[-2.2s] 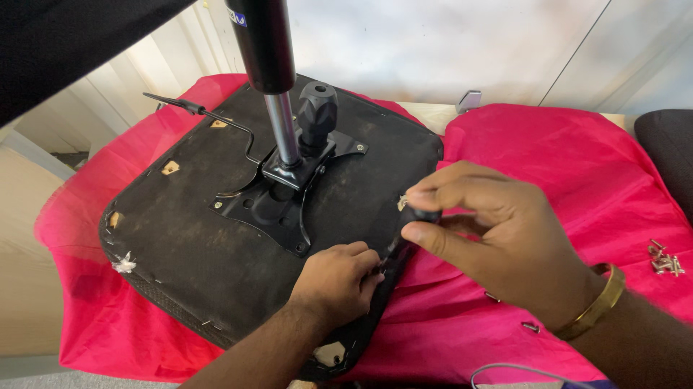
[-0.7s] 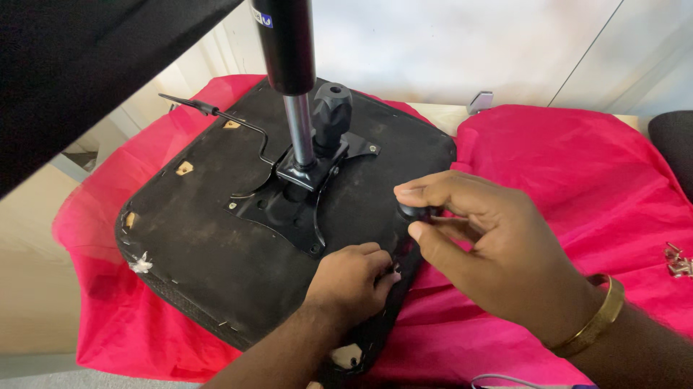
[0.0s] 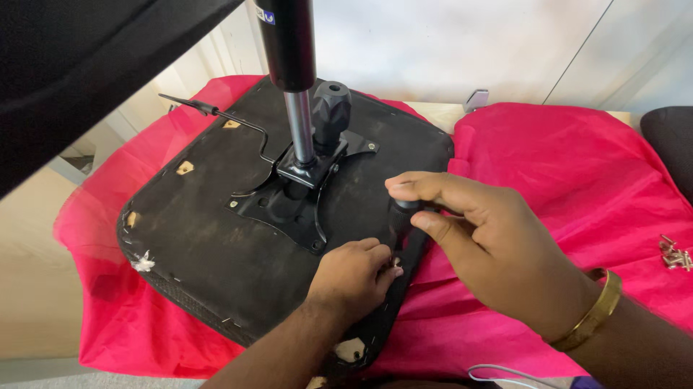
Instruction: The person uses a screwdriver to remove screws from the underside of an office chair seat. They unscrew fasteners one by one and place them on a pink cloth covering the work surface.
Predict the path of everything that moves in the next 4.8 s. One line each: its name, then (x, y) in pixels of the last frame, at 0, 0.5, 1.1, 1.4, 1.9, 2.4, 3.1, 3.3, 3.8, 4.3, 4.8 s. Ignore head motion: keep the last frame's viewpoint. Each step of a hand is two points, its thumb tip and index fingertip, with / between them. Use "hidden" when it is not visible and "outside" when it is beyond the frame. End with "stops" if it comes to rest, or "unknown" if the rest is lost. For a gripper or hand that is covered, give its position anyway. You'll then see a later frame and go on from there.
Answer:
black-handled screwdriver: (403, 218) (419, 216) (427, 216) (417, 216) (420, 211) (417, 218) (418, 223) (417, 220) (424, 210) stops
left hand: (400, 269)/(385, 266) (397, 269)/(385, 267) (398, 271)/(385, 268) (398, 270)/(387, 266) (399, 271)/(384, 269) (398, 271)/(384, 270) (397, 273)/(385, 269) (398, 273)/(385, 269) (398, 273)/(383, 272) (420, 257)/(407, 228) (431, 243)/(421, 225)
right hand: (419, 221)/(398, 190) (417, 222)/(422, 193) (433, 215)/(428, 186) (419, 220)/(415, 194) (424, 215)/(416, 182) (415, 226)/(410, 195) (438, 222)/(414, 203) (421, 230)/(413, 205) (430, 211)/(428, 183) (421, 210)/(423, 180) (432, 226)/(431, 206)

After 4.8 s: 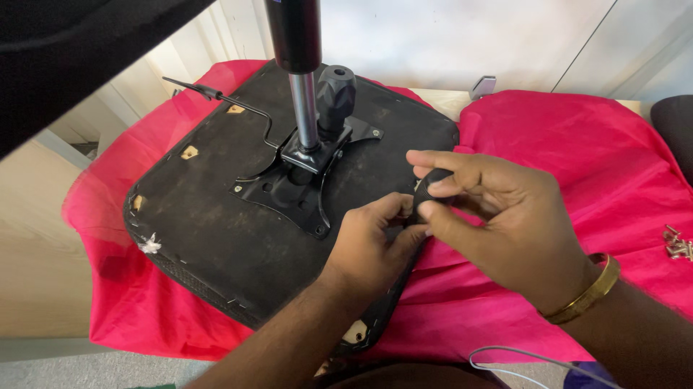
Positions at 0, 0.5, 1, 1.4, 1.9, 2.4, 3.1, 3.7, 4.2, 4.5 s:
left hand: (433, 229)/(423, 212) (431, 232)/(418, 220) (446, 229)/(449, 205) (438, 230)/(419, 219) (430, 220)/(429, 199) (434, 227)/(401, 219) (437, 236)/(415, 216) stops
right hand: (434, 211)/(434, 191) (425, 208)/(408, 164) (416, 207)/(403, 168) (417, 209)/(438, 182) (432, 204)/(418, 147) (421, 203)/(410, 150) (438, 208)/(415, 164) (433, 212)/(439, 164) (434, 215)/(417, 170) (440, 209)/(428, 176)

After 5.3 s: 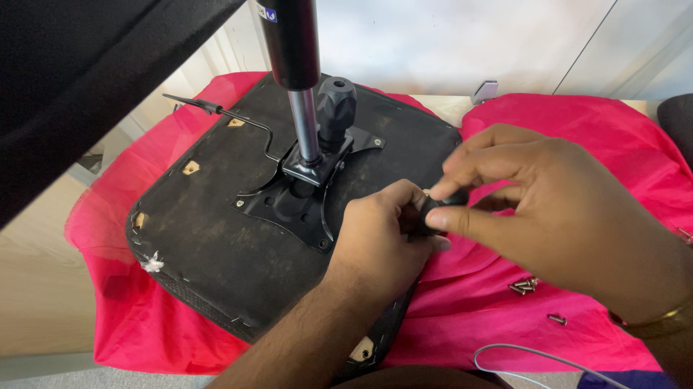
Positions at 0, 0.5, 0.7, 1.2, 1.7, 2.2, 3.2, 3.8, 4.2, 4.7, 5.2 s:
black-handled screwdriver: (433, 212) (435, 208) (434, 211) (425, 213) (427, 211) (430, 208) (424, 224) (431, 222) (433, 217) (431, 215) (432, 211)
left hand: (449, 238)/(429, 214) (443, 240)/(428, 214) (442, 244)/(428, 212) (437, 250)/(419, 225) (439, 245)/(415, 225) (438, 233)/(420, 209) (428, 258)/(420, 235) (394, 267)/(391, 252) (397, 272)/(394, 255) stops
right hand: (447, 221)/(445, 200) (449, 217)/(441, 187) (447, 217)/(430, 194) (434, 222)/(425, 187) (429, 223)/(429, 180) (439, 208)/(429, 179) (433, 237)/(423, 201) (439, 230)/(440, 197) (444, 226)/(449, 209) (444, 221)/(434, 190) (439, 217)/(442, 184)

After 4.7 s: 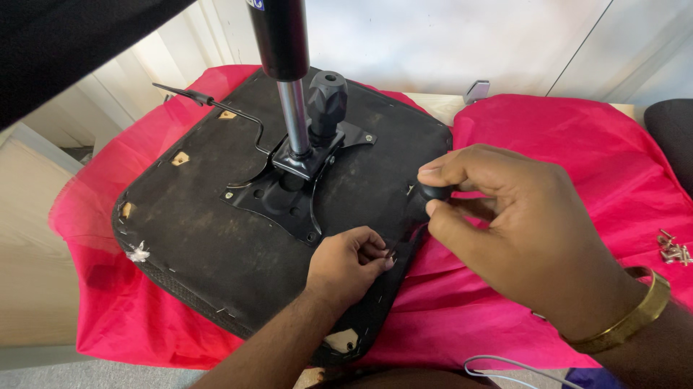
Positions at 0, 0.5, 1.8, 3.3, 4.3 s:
right hand: (433, 212)/(423, 182) (428, 209)/(432, 177) (430, 206)/(422, 170) (437, 213)/(443, 187) (445, 215)/(436, 178)

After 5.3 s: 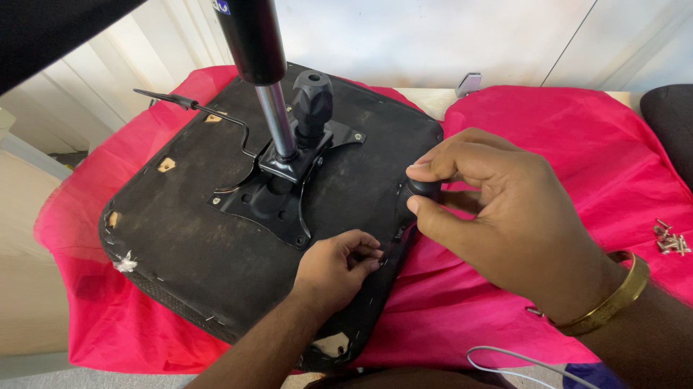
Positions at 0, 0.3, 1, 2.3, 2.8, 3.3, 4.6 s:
black-handled screwdriver: (413, 203) (408, 206) (406, 198) (407, 191) (397, 193) (398, 187) (410, 179)
right hand: (415, 206)/(413, 180) (404, 214)/(408, 188) (410, 204)/(404, 172) (413, 195)/(417, 168) (401, 200)/(401, 171) (396, 187)/(403, 165) (428, 168)/(415, 145)

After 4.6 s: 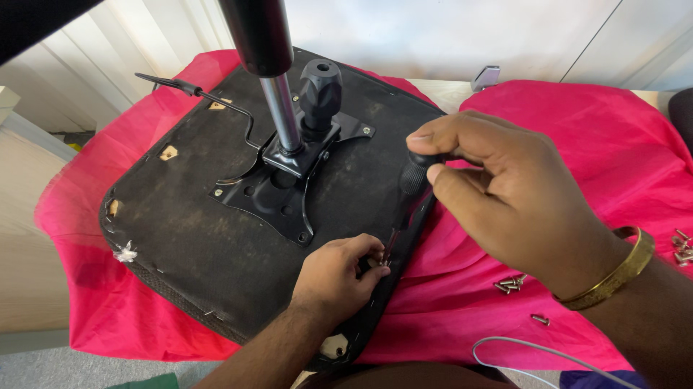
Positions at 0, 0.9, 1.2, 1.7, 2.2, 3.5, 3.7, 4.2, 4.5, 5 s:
black-handled screwdriver: (413, 186) (403, 199) (403, 203) (393, 210) (404, 205) (395, 198) (396, 202) (394, 203) (397, 197) (395, 202)
right hand: (432, 174)/(419, 150) (405, 203)/(407, 176) (396, 211)/(406, 184) (391, 218)/(390, 188) (398, 205)/(402, 182) (399, 211)/(386, 167) (395, 215)/(394, 181) (401, 208)/(397, 177) (399, 201)/(409, 177) (402, 209)/(402, 185)

